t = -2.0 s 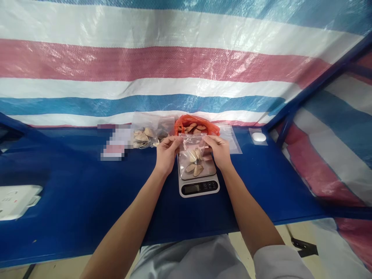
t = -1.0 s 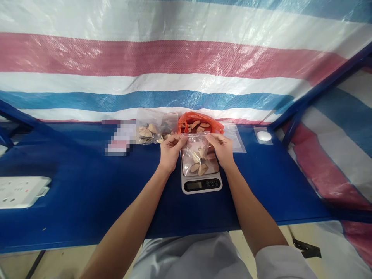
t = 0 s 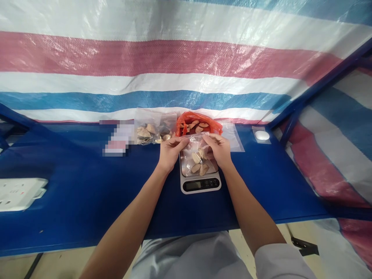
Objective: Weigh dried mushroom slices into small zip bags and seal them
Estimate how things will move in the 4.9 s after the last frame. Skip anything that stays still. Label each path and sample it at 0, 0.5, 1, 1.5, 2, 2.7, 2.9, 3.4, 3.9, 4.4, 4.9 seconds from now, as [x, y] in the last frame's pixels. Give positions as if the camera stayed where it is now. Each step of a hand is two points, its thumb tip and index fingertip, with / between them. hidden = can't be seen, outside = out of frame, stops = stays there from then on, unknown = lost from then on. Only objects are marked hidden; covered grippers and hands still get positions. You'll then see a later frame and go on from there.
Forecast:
right hand: [203, 136]/[202, 138] [204, 136]/[202, 139] [203, 137]/[201, 141] [202, 139]/[201, 143] [202, 139]/[201, 146] [202, 138]/[201, 143] [201, 137]/[201, 142] [203, 134]/[202, 139] [199, 138]/[199, 143] stops

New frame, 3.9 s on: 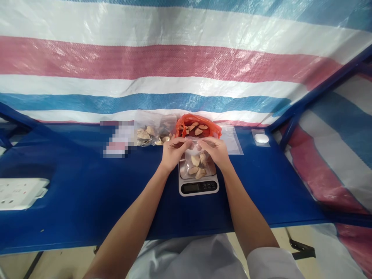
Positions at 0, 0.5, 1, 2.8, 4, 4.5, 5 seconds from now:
clear zip bag full of mushroom slices: [196, 160] [196, 160] [195, 161] [175, 147] [158, 131] [159, 130] [164, 132]
right hand: [198, 141]/[198, 145] [199, 142]/[199, 145] [198, 143]/[198, 145] [186, 142]/[185, 137] [163, 137]/[161, 131] [159, 134]/[161, 128] [177, 141]/[173, 134]

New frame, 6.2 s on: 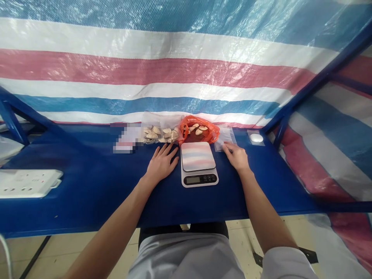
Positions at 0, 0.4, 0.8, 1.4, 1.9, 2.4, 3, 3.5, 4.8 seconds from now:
small clear zip bag: [226, 139] [225, 139] [227, 140] [202, 141] [199, 143] [184, 137] [184, 137] [185, 143] [181, 152]
left hand: [176, 157]/[177, 148] [176, 157]/[177, 148] [177, 154]/[179, 149] [192, 135]/[193, 133] [189, 138]/[189, 133] [179, 127]/[180, 125] [181, 129]/[180, 127] [180, 129]/[181, 132] [187, 133]/[183, 139]
right hand: [223, 146]/[220, 145] [229, 143]/[227, 142] [227, 141]/[224, 140] [210, 130]/[207, 131] [209, 130]/[204, 133] [204, 124]/[195, 128] [185, 134]/[183, 134] [192, 131]/[189, 132] [186, 138]/[185, 138]

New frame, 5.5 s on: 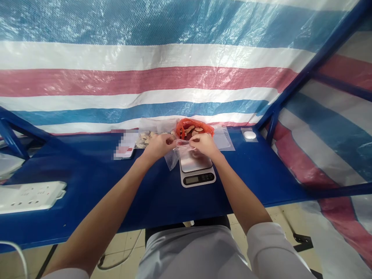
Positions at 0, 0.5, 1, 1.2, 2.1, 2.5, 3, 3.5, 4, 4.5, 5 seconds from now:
small clear zip bag: [179, 154] [185, 150] [184, 149] [183, 151] [180, 146] [180, 143] [180, 143] [179, 143] [178, 144] [178, 143] [177, 146]
left hand: [178, 143]/[173, 146] [193, 155]/[182, 127] [192, 149]/[186, 131] [190, 148]/[186, 132] [190, 143]/[186, 130] [187, 140]/[184, 129] [186, 141]/[183, 129] [187, 140]/[184, 129] [186, 140]/[184, 130] [186, 139]/[183, 129] [188, 142]/[187, 130]
right hand: [192, 143]/[190, 147] [187, 140]/[185, 142] [187, 135]/[185, 135] [181, 142]/[182, 145] [188, 132]/[185, 131] [195, 129]/[190, 128] [193, 133]/[191, 132] [195, 132]/[190, 131] [194, 132]/[193, 134] [191, 127]/[188, 128] unknown

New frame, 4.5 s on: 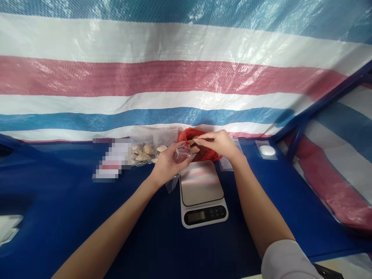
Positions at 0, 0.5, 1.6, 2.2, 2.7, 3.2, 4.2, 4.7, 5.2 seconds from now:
small clear zip bag: [180, 163] [179, 168] [179, 161] [179, 161] [179, 165] [178, 165] [167, 157] stops
dried mushroom slice: hidden hidden [196, 146] [194, 145] [183, 153] [180, 155] hidden hidden hidden
left hand: [192, 158]/[187, 143] [193, 162]/[193, 146] [190, 158]/[185, 141] [190, 158]/[186, 142] [192, 161]/[190, 145] [191, 160]/[188, 144] [176, 150]/[171, 136] stops

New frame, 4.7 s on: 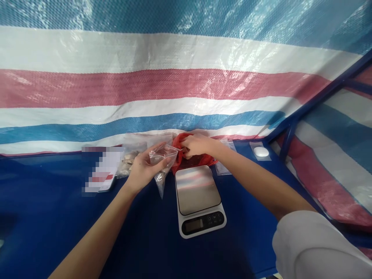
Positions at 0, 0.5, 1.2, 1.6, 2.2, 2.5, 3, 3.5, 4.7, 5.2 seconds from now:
small clear zip bag: [163, 166] [165, 167] [168, 168] [172, 169] [174, 174] [173, 174] [175, 173] [192, 175] [199, 177] [199, 177]
pinch of pale dried mushroom slices: [184, 149] [189, 148] [190, 150] [192, 147] [180, 160] [176, 164] hidden hidden hidden hidden
left hand: [172, 159]/[166, 144] [174, 160]/[169, 144] [179, 161]/[172, 146] [182, 166]/[177, 147] [186, 169]/[186, 156] [188, 170]/[185, 153] [189, 170]/[183, 148] [188, 186]/[184, 163] [168, 193]/[169, 177] [169, 194]/[169, 177]
right hand: [185, 155]/[185, 154] [188, 148]/[186, 149] [190, 150]/[186, 149] [193, 149]/[190, 145] [181, 164]/[175, 161] [181, 166]/[172, 165] [180, 167]/[180, 171] [208, 175]/[204, 170] [231, 172]/[228, 169] [227, 181]/[221, 170]

